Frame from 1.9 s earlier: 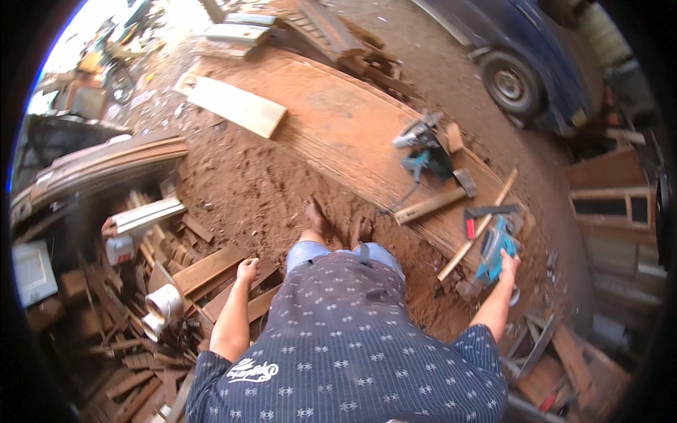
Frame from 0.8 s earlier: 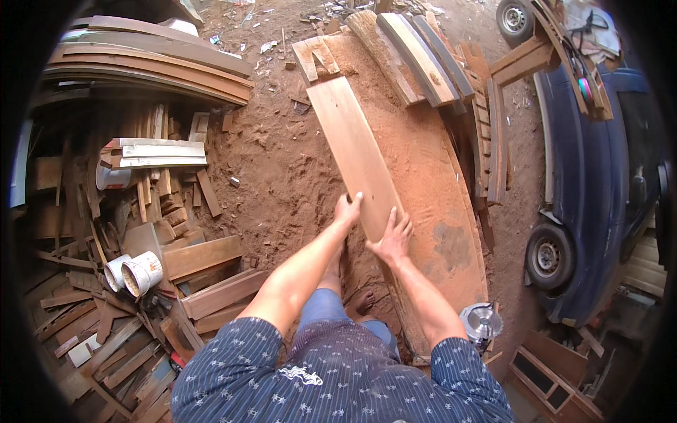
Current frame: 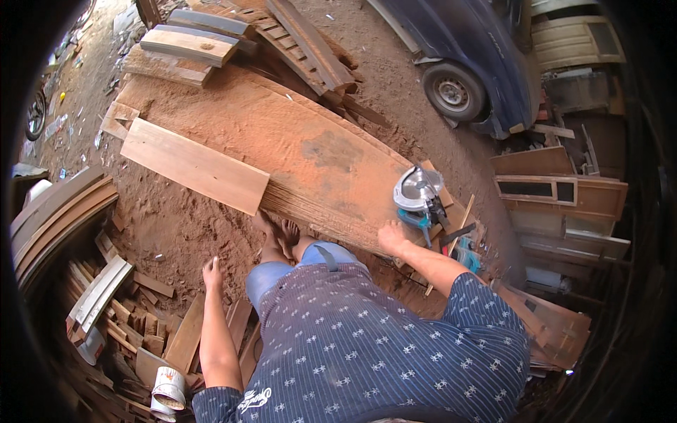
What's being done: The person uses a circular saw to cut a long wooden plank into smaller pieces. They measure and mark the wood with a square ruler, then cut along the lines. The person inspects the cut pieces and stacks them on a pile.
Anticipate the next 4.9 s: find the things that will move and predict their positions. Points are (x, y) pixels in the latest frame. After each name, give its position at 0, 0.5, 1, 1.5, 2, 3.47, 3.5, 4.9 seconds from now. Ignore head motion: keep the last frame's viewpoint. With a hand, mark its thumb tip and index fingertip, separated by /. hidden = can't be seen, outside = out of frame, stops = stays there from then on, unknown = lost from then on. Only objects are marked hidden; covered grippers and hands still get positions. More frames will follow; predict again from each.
teal circular saw: (420, 197) (425, 183) (387, 227) (301, 250) (279, 225) (246, 190) (246, 190) (170, 159)
left hand: (217, 257)/(218, 258) (230, 284)/(226, 283) (283, 237)/(286, 232) (266, 244)/(265, 243) (246, 218)/(242, 218) (218, 194)/(189, 186) (217, 192)/(187, 183) (162, 167)/(147, 156)
right hand: (379, 235)/(384, 224) (413, 201)/(413, 195) (420, 220)/(415, 203) (327, 246)/(320, 236) (298, 229)/(297, 221) (247, 222)/(248, 206) (245, 222)/(246, 205) (172, 191)/(177, 177)

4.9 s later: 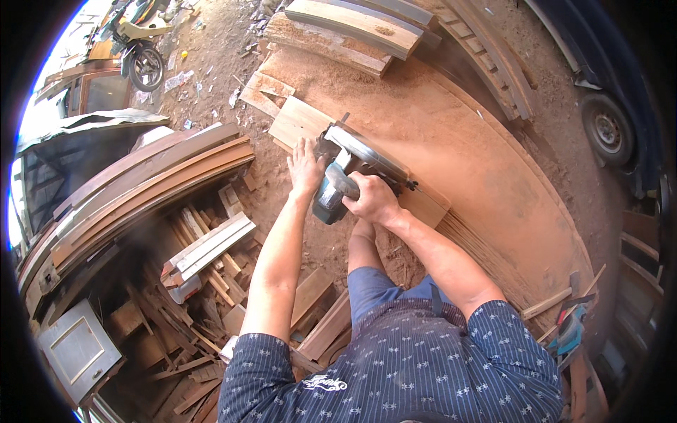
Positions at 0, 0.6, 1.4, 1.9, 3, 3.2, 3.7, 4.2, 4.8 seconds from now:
wooden plank with slotted white face: (354, 161) (354, 161) (354, 161) (354, 161) (348, 181) (339, 199) (329, 235) (353, 243) (388, 278)
teal circular saw: (351, 169) (311, 141) (278, 115) (262, 108) (584, 206) (556, 208) (549, 208) (542, 220) (545, 222)
left hand: (326, 156)/(307, 140) (301, 141)/(283, 124) (271, 126)/(264, 116) (260, 118)/(253, 109) (380, 218)/(391, 212) (345, 226)/(343, 212) (305, 240)/(322, 226) (326, 252)/(352, 234) (369, 301)/(400, 288)
right hand: (344, 198)/(351, 183) (311, 175)/(318, 160) (273, 155)/(280, 141) (256, 141)/(264, 128) (553, 203)/(554, 189) (526, 217)/(532, 212) (524, 218)/(524, 213) (513, 240)/(513, 237) (434, 187)/(438, 156)

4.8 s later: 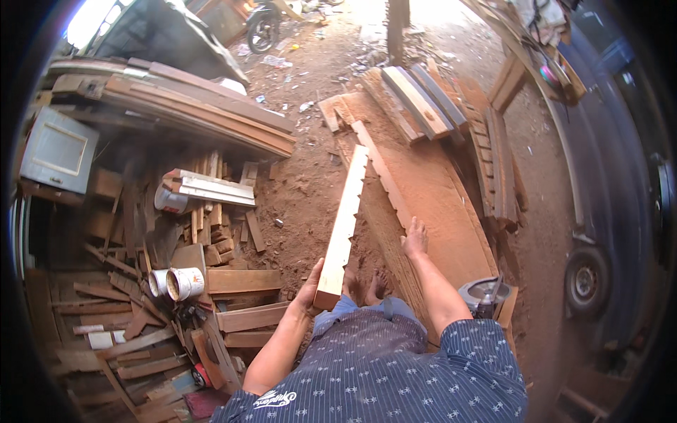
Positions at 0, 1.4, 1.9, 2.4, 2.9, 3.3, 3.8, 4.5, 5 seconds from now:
wooden plank with slotted white face: (344, 224) (368, 298) (360, 280) (371, 327) (379, 340) (389, 348) (384, 363) stops
thin notched wood strip: (384, 178) (479, 390) outside outside outside outside hidden hidden hidden
try square with red handle: hidden (489, 402) (489, 402) (489, 402) (492, 397) (501, 405) (426, 381) stops
left hand: (317, 259)/(342, 267) (342, 323)/(348, 315) (330, 296)/(347, 305) (341, 349)/(358, 349) (341, 365)/(346, 360) (351, 380)/(362, 354) (365, 388)/(364, 349) stops
right hand: (403, 238)/(417, 216) (413, 419)/(413, 411) outside outside (468, 397)/(479, 396) (480, 401)/(488, 400) (448, 400)/(441, 398) stops

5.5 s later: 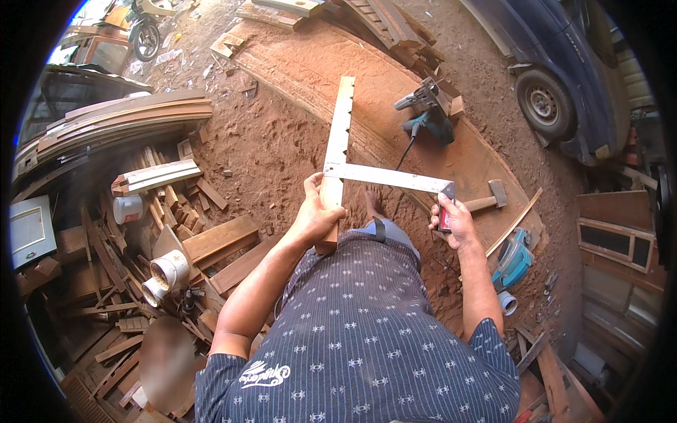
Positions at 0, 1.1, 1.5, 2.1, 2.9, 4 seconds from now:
wooden plank with slotted white face: (336, 158) (335, 157) (330, 161) (318, 163) (263, 236) (265, 275)
try square with red handle: (402, 180) (400, 179) (451, 147) (466, 181) stops
plain thick wooden plank: (243, 265) (243, 265) (243, 265) (243, 265) (243, 265) (229, 272)
left hand: (343, 213)/(319, 176) (339, 212)/(316, 176) (326, 209)/(307, 182) (309, 217)/(307, 209) (267, 282)/(259, 277) (232, 281)/(229, 279)
right hand: (442, 195)/(439, 202) (441, 194)/(438, 202) (483, 185)/(475, 188) (463, 203)/(458, 207) (405, 191)/(412, 197) (352, 197)/(362, 196)

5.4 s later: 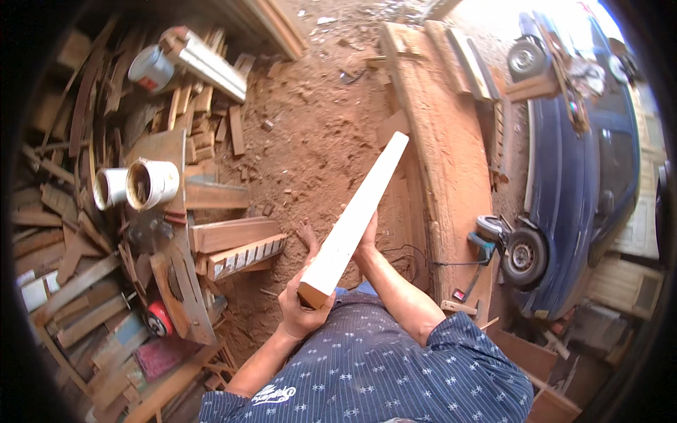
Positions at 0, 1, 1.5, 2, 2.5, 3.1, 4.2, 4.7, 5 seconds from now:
try square with red handle: (469, 286) (468, 278) (481, 281) (538, 275) (510, 233) (502, 221) (494, 189) (455, 194) (456, 191)
plain thick wooden plank: (354, 217) (467, 215) (506, 248) (511, 247) (533, 255) (532, 266) (493, 259) (513, 265) (517, 264)
left hand: (331, 294)/(307, 268) (433, 232)/(408, 218) (462, 288)/(468, 250) (486, 273)/(481, 241) (503, 283)/(503, 252) (508, 287)/(508, 259) (483, 272)/(454, 252) (515, 258)/(493, 238) (520, 254)/(501, 236)
right hand: (380, 204)/(344, 201) (448, 291)/(461, 293) (473, 290)/(475, 290) (530, 280)/(527, 278) (509, 259)/(504, 253) (500, 248)/(497, 240) (482, 216)/(479, 215) (458, 223)/(454, 220) (459, 222)/(454, 219)

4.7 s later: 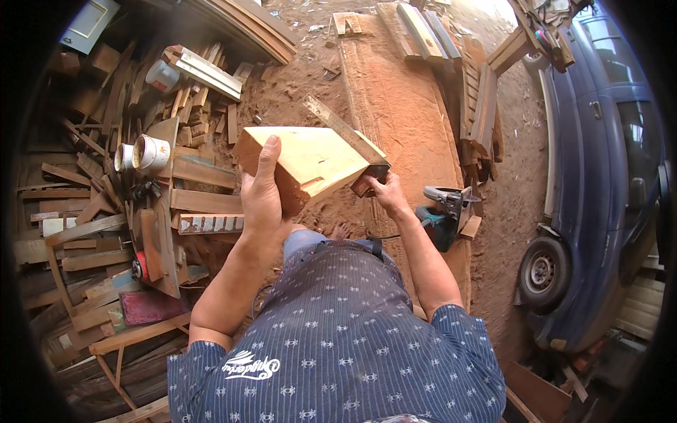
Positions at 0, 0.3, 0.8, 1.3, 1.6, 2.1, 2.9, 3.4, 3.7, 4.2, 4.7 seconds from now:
try square with red handle: (351, 137) (356, 137) (317, 131) (313, 125) (314, 128) (390, 132) (364, 138) (362, 138) (370, 139) (496, 192) (449, 279)
plain thick wooden plank: (309, 164) (310, 159) (307, 158) (306, 155) (306, 157) (303, 158) (303, 163) (301, 173) (305, 178) (298, 181) (317, 176)
left hand: (274, 138)/(288, 136) (285, 133)/(297, 130) (277, 126)/(301, 125) (272, 125)/(310, 124) (271, 127)/(308, 125) (225, 149)/(251, 143) (222, 158)/(248, 148) (222, 177)/(244, 166) (226, 189)/(250, 180) (243, 200)/(236, 173) (262, 216)/(263, 177)
right hand: (366, 176)/(364, 173) (370, 176)/(368, 174) (347, 203)/(343, 196) (342, 202)/(338, 193) (341, 204)/(335, 199) (393, 170)/(392, 169) (376, 166)/(377, 165) (375, 169)/(377, 166) (381, 165)/(380, 166) (482, 220)/(482, 219) (429, 294)/(424, 294)

